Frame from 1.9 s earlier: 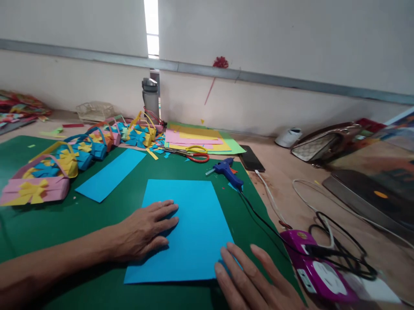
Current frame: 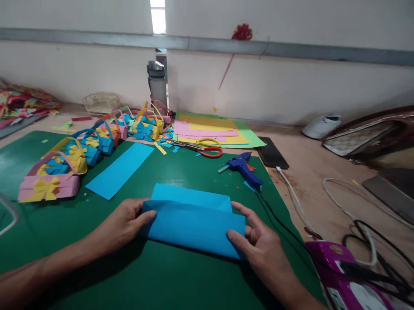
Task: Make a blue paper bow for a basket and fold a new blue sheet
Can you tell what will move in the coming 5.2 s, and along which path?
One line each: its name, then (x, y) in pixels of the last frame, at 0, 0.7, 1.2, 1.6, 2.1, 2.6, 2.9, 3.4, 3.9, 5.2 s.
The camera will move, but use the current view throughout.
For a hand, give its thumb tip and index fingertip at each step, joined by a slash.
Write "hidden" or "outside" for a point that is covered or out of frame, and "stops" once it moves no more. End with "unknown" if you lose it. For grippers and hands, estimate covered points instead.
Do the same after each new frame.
large blue paper sheet: (191, 223) (187, 236) (177, 239) (180, 242) (187, 240) (187, 239) (187, 237) (188, 236) (187, 237) (187, 244)
left hand: (161, 211)/(154, 224) (159, 225)/(153, 233) (149, 226)/(145, 232) (149, 226)/(153, 197) (183, 270)/(184, 220) (180, 266)/(183, 219) (182, 265)/(182, 217) (183, 266)/(182, 216) (180, 265)/(183, 217) (171, 283)/(186, 233)
right hand: (227, 223)/(227, 202) (215, 218)/(210, 205) (192, 228)/(203, 237) (190, 219)/(200, 227) (192, 213)/(199, 222) (189, 213)/(199, 223) (190, 213)/(200, 222) (191, 213)/(200, 221) (189, 212)/(198, 221) (227, 227)/(232, 236)

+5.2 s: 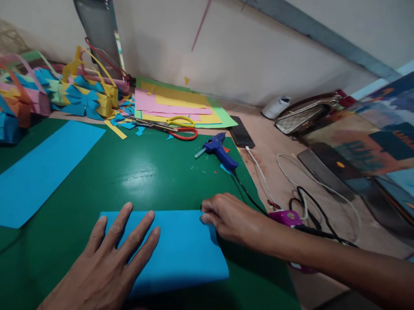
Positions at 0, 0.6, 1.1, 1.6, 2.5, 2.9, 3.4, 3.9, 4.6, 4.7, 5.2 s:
large blue paper sheet: (165, 250) (164, 248) (167, 241) (166, 238) (161, 243) (161, 239) (161, 238) (154, 219) (156, 221) (155, 223) (156, 226)
left hand: (148, 301)/(162, 237) (149, 301)/(163, 235) outside/(167, 237) (165, 291)/(170, 233) outside/(187, 248) outside/(172, 269) outside/(76, 289) outside/(185, 238) (149, 304)/(161, 254) (131, 295)/(146, 254) (73, 289)/(86, 266)
right hand: (206, 217)/(213, 227) (205, 213)/(209, 221) (199, 216)/(189, 210) (170, 252)/(173, 223) outside/(193, 261) outside/(191, 258) (196, 301)/(187, 254) (188, 247)/(183, 227) outside/(178, 250) (184, 307)/(187, 250) (222, 272)/(214, 241)

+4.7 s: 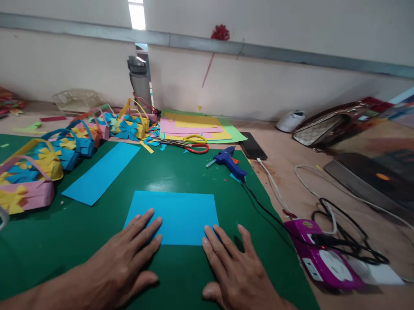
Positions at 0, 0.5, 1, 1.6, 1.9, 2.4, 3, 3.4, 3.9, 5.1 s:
left hand: (153, 270)/(165, 239) (116, 252)/(125, 238) (168, 224)/(178, 203) (147, 219)/(153, 194) (166, 228)/(176, 203) (165, 229)/(175, 202) (159, 220)/(164, 194) (126, 206)/(121, 186) (157, 225)/(163, 198) (177, 269)/(183, 234)
right hand: (195, 286)/(198, 243) (227, 260)/(222, 237) (184, 225)/(179, 201) (192, 210)/(191, 192) (185, 197)/(185, 184) (186, 161)/(185, 157) (173, 219)/(176, 193) (207, 214)/(210, 192) (186, 228)/(186, 200) (201, 249)/(185, 234)

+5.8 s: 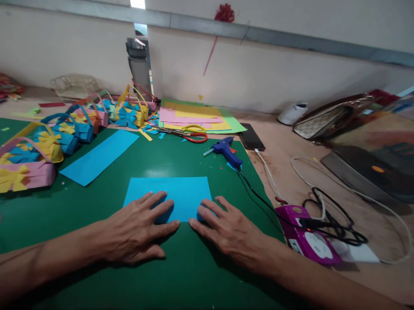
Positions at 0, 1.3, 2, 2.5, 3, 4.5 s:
left hand: (165, 255)/(180, 223) (139, 239)/(151, 222) (100, 235)/(115, 224) (156, 248)/(166, 227) (123, 231)/(135, 223) (151, 186)/(150, 176)
right hand: (204, 230)/(190, 220) (226, 220)/(202, 218) (219, 220)/(200, 219) (186, 229)/(173, 221) (230, 222)/(209, 218) (204, 181)/(201, 179)

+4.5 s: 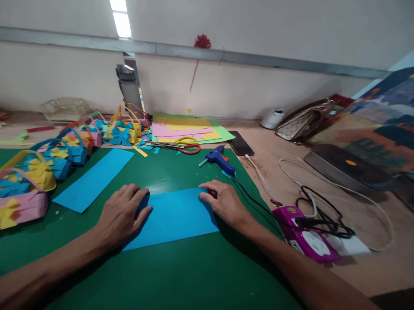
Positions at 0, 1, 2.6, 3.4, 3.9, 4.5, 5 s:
large blue paper sheet: (175, 215) (170, 208) (170, 201) (170, 203) (171, 202) (171, 202) (168, 204)
left hand: (149, 204)/(147, 193) (106, 218)/(119, 222) (140, 226)/(153, 215) (181, 279)/(179, 223) (177, 279)/(178, 222) stops
right hand: (201, 192)/(198, 190) (232, 229)/(219, 236) (183, 217)/(191, 226) (181, 204)/(187, 217) (181, 203)/(188, 216) (181, 203)/(188, 215) (186, 205)/(190, 216)

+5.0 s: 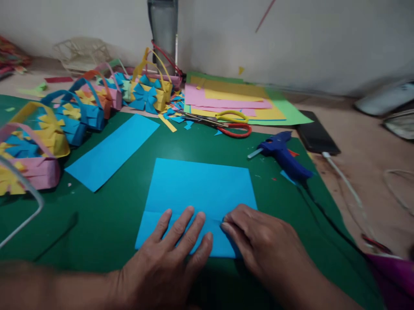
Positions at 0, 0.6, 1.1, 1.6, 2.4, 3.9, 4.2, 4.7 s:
left hand: outside/(212, 237) (197, 290)/(211, 245) (195, 271)/(213, 245) outside/(213, 246) (201, 299)/(212, 244) outside/(221, 246) outside/(220, 246) outside/(227, 258)
right hand: (229, 218)/(232, 232) (259, 227)/(268, 252) (258, 235)/(290, 263) (264, 235)/(281, 260) (265, 231)/(281, 260) (243, 267)/(232, 242) (218, 293)/(217, 251) outside/(249, 264)

